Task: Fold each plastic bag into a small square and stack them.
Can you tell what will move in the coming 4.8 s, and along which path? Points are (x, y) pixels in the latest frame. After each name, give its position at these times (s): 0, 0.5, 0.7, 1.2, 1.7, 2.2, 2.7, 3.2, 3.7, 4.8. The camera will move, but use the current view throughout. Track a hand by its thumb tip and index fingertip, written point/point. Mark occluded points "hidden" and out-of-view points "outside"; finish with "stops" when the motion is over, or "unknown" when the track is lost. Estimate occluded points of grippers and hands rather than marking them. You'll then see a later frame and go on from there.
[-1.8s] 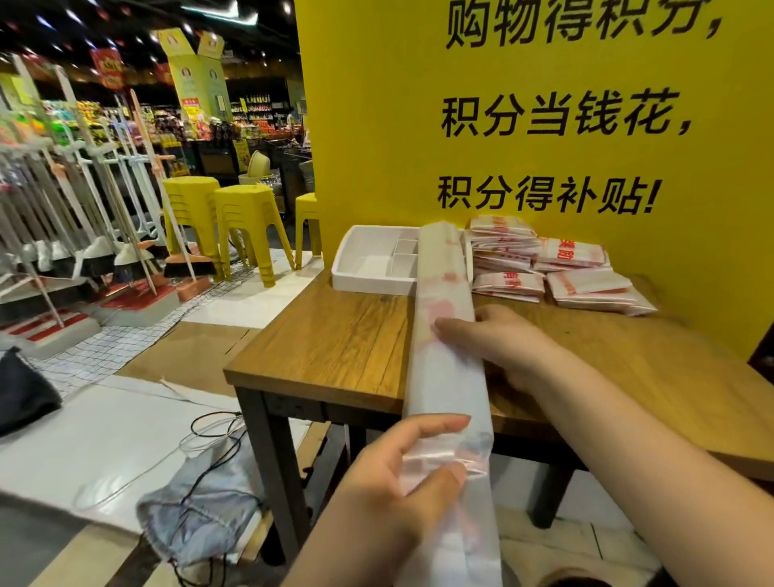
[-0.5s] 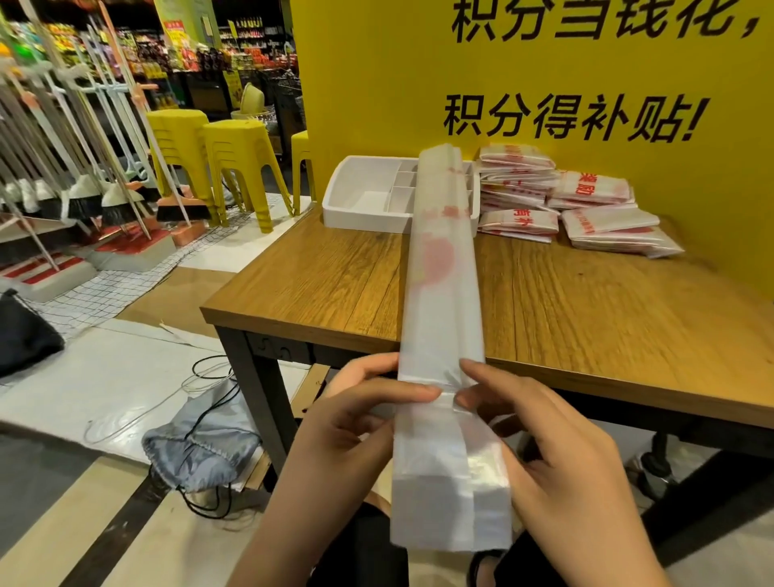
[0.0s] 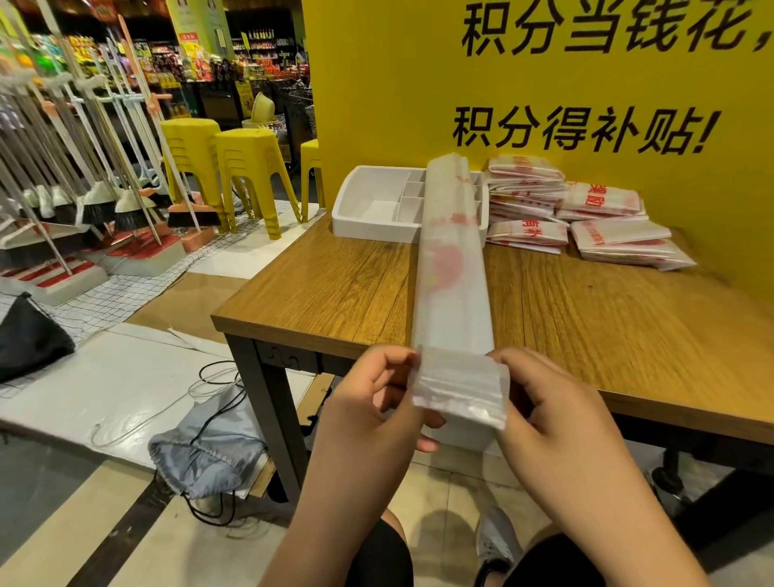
white plastic bag with red print: (452, 303) (457, 296) (455, 294) (456, 294) (460, 287) (458, 288) (464, 315) (470, 281) (457, 275) (456, 273)
left hand: (432, 386)/(436, 365) (433, 366)/(427, 353) (433, 367)/(434, 349) (435, 362)/(436, 341) (447, 406)/(447, 321) (427, 368)/(452, 323) (416, 361)/(447, 349) (437, 321)/(435, 334) (431, 306)/(429, 281) (448, 326)/(457, 288)
right hand: (471, 382)/(464, 392) (470, 349)/(503, 308) (475, 378)/(472, 356) (475, 405)/(463, 348) (480, 393)/(461, 351) (485, 392)/(472, 321) (500, 395)/(479, 360) (481, 325)/(472, 331) (474, 294)/(485, 289) (485, 333)/(463, 291)

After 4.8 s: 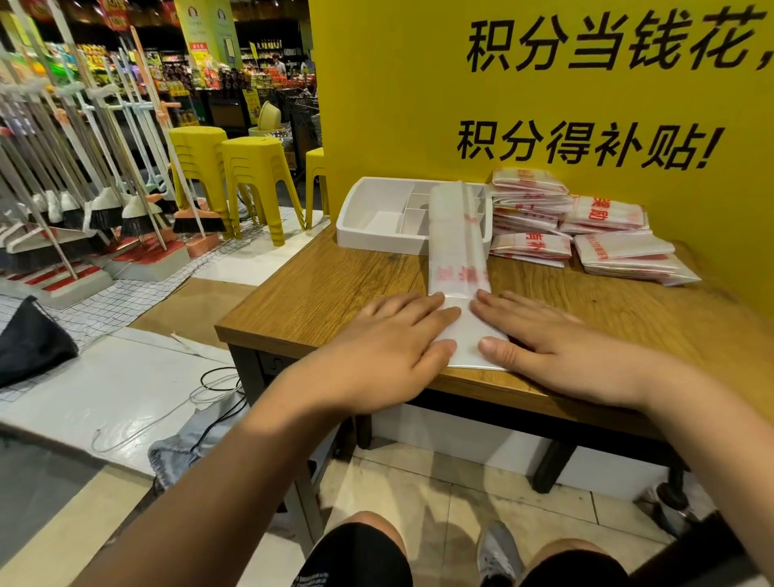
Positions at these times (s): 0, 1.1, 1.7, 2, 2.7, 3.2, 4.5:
white plastic bag with red print: (460, 288) (474, 349) (479, 317) (465, 321) (460, 324) (465, 328) (491, 338)
left hand: (451, 341)/(461, 302) (428, 388)/(452, 354) (442, 347)/(444, 333) (441, 327)/(442, 300) (450, 338)/(445, 324) (455, 354)/(461, 308) (441, 357)/(440, 360)
right hand: (488, 349)/(466, 305) (515, 402)/(491, 362) (506, 353)/(499, 315) (491, 331)/(497, 287) (485, 338)/(472, 303) (495, 370)/(466, 305) (514, 369)/(492, 345)

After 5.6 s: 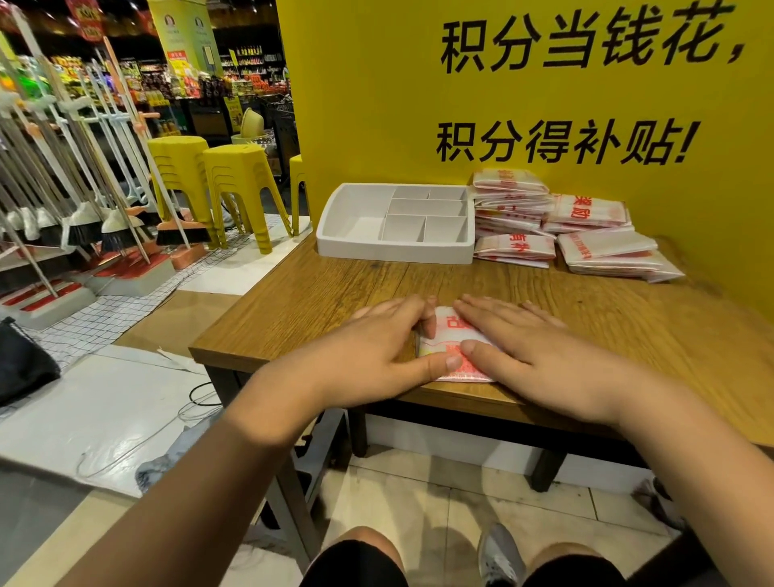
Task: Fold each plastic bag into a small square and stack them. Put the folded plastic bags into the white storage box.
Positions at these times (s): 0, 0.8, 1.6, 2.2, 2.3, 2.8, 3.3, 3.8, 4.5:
white plastic bag with red print: (453, 345) (456, 317) (447, 323) (451, 319) (455, 312) (429, 246) (357, 128) (337, 122) (358, 176)
left hand: (457, 359)/(435, 336) (441, 323)/(446, 304) (408, 326)/(427, 301) (415, 321)/(433, 290) (414, 313)/(432, 287) (411, 276)/(410, 257) (353, 212)/(354, 209) (333, 192)/(338, 180) (345, 223)/(350, 219)
right hand: (466, 345)/(451, 299) (476, 329)/(470, 312) (477, 347)/(459, 300) (479, 349)/(471, 285) (477, 341)/(469, 282) (449, 291)/(454, 290) (385, 212)/(387, 225) (370, 187)/(379, 195) (471, 131)/(473, 130)

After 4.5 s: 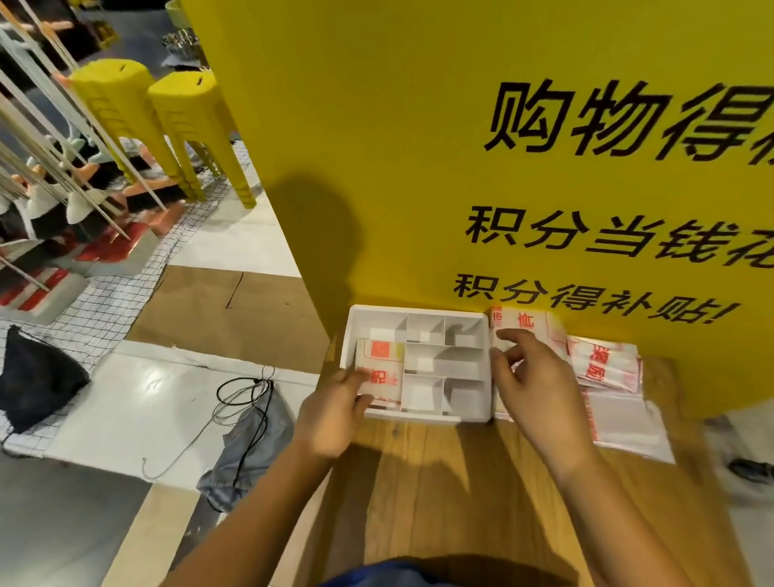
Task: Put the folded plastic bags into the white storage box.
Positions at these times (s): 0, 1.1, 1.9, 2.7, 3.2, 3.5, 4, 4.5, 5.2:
white plastic bag with red print: (380, 370) (397, 332) (397, 332) (397, 332) (397, 332) (397, 332) (397, 332) hidden hidden
folded plastic bag with red and yellow print: (532, 326) (527, 343) (504, 397) (403, 362) (413, 363) (411, 369) (384, 378) (384, 351) (379, 329)
folded plastic bag with red characters: hidden hidden (551, 342) (533, 343) (535, 349) (536, 351) (536, 346) (441, 385) (395, 366)
left hand: (368, 393)/(370, 372) (439, 378)/(440, 350) (485, 395)/(478, 372) (388, 360)/(381, 348) (398, 359)/(393, 349) (396, 364)/(390, 352) (370, 359)/(362, 340) (382, 381)/(383, 340) (360, 364)/(364, 343)
right hand: (501, 349)/(503, 330) (532, 352)/(562, 339) (515, 417)/(510, 401) (540, 348)/(565, 335) (543, 348)/(556, 343) (544, 347)/(564, 327) (534, 372)/(525, 351) (446, 395)/(442, 381) (394, 371)/(413, 334)

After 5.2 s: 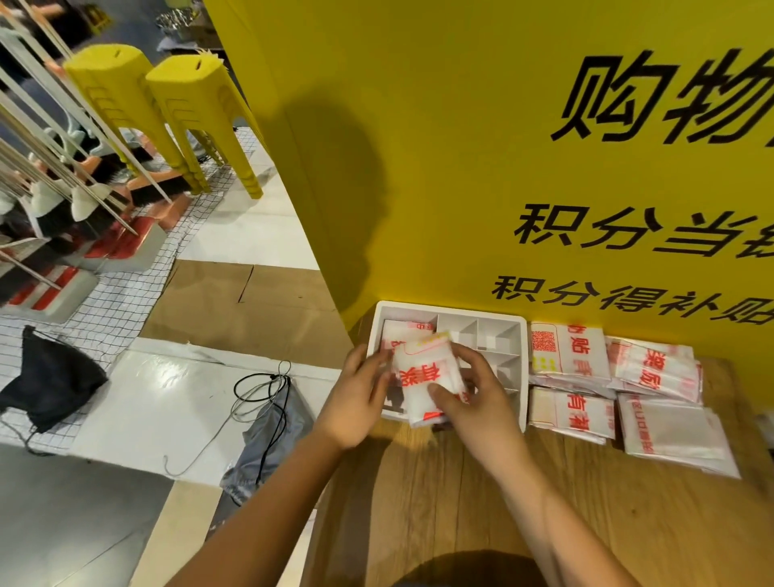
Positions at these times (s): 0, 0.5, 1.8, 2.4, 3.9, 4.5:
folded plastic bag with red characters: (428, 379) (405, 356) (437, 351) (437, 351) hidden hidden
folded plastic bag with red text and QR code: (568, 351) (568, 351) (579, 362) (572, 345) (401, 365) (412, 347)
folded plastic bag with red characters: (656, 370) (656, 370) (656, 370) (648, 370) (457, 356) (457, 360)
left hand: (386, 373)/(388, 349) (398, 394)/(402, 359) (576, 368)/(574, 328) (570, 344)/(557, 328) (387, 370)/(378, 331) (419, 372)/(410, 325)
right hand: (428, 385)/(447, 343) (419, 387)/(425, 345) (672, 438)/(668, 414) (665, 388)/(674, 350) (473, 369)/(471, 346) (476, 365)/(474, 346)

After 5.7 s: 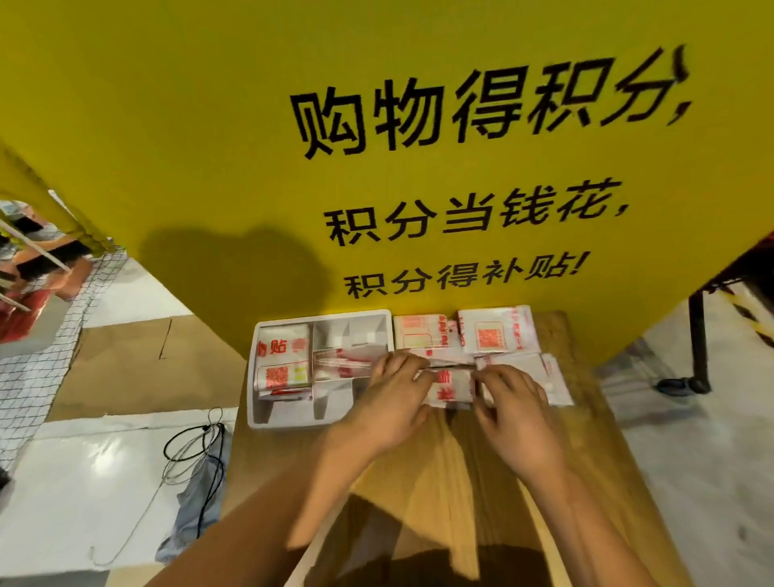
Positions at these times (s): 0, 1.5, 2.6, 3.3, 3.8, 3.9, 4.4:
small bunch of folded plastic bags: (450, 386) (349, 362) (355, 361) (359, 366) (359, 369) (357, 370) (329, 371)
left hand: (422, 398)/(435, 364) (325, 364)/(328, 350) (343, 369)/(344, 344) (337, 375)/(350, 353) (328, 385)/(349, 364) (330, 383)/(349, 360) (405, 370)/(411, 349)
right hand: (479, 407)/(477, 378) (366, 355)/(371, 345) (373, 369)/(374, 349) (380, 388)/(371, 363) (397, 407)/(378, 377) (385, 392)/(373, 367) (454, 372)/(451, 351)

